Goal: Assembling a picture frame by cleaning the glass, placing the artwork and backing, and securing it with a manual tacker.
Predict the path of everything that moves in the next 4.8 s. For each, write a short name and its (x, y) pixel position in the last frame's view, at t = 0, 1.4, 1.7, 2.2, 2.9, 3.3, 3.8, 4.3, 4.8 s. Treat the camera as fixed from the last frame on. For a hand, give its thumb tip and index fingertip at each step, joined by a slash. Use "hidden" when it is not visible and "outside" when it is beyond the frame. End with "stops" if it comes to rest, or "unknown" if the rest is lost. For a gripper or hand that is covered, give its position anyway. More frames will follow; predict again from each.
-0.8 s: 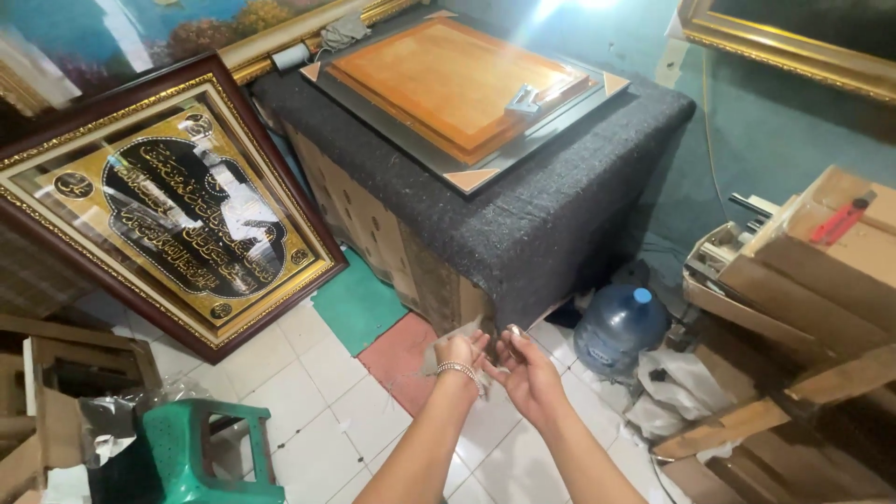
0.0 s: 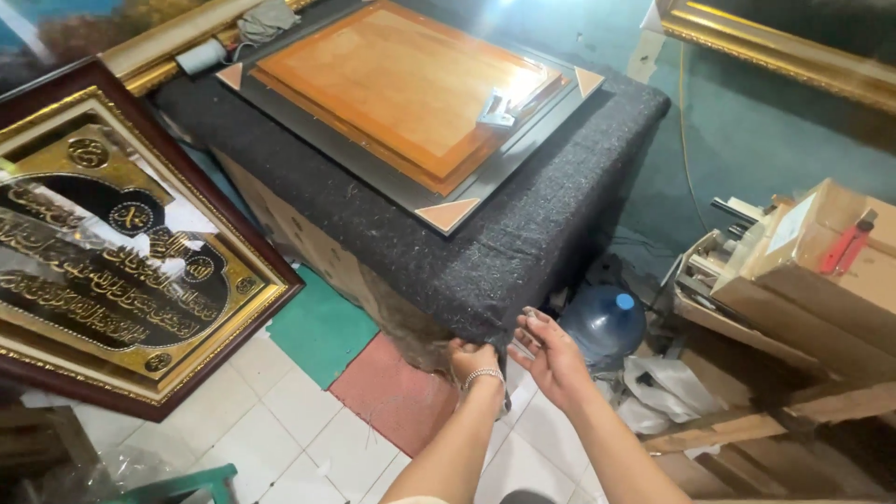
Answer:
silver staple gun: (496, 109) (496, 109) (496, 109) (496, 109) (503, 106) (541, 115) (546, 143) (595, 148) (616, 149)
strip of staples: (531, 316) (543, 198) (533, 189) (552, 152) (582, 98) hidden hidden hidden hidden
left hand: (488, 350)/(471, 341) (486, 235)/(470, 240) (500, 207)/(490, 203) (528, 182)/(521, 173) (536, 112)/(502, 92) (542, 119)/(554, 79) (556, 131)/(557, 119) (595, 140)/(596, 130) (620, 137)/(622, 131)
right hand: (530, 323)/(527, 311) (543, 202)/(538, 197) (539, 188)/(531, 185) (533, 172)/(527, 166) (581, 96)/(580, 104) (576, 59)/(578, 75) (579, 84)/(572, 97) (651, 100)/(651, 111) (717, 95)/(701, 86)

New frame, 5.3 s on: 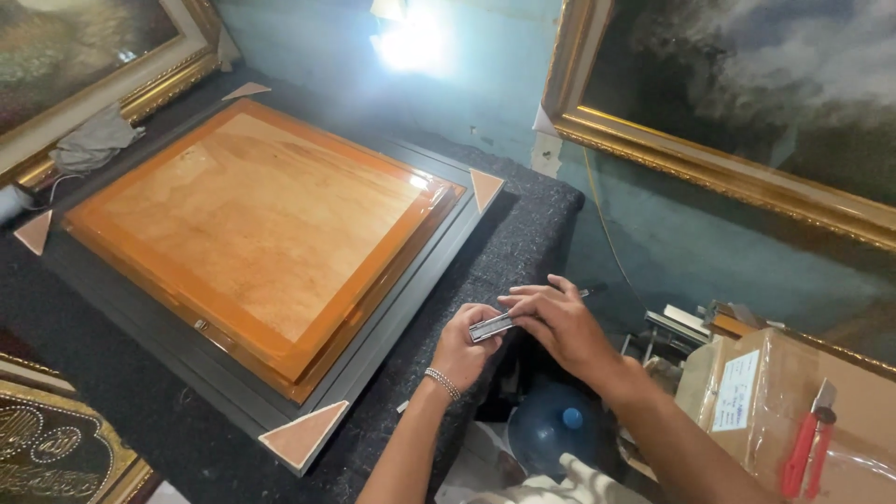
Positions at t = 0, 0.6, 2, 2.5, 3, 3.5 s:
silver staple gun: (496, 326) (493, 318) (501, 295) (494, 267) (475, 247) (472, 266)
left hand: (501, 340)/(501, 329) (494, 334)/(494, 322) (488, 324)/(481, 310) (491, 294)/(482, 279) (475, 268)/(467, 262) (472, 299)/(458, 283)
right hand: (515, 318)/(511, 312) (519, 314)/(514, 309) (559, 248)/(517, 254) (547, 210)/(507, 255) (512, 197)/(505, 214) (521, 211)/(496, 229)

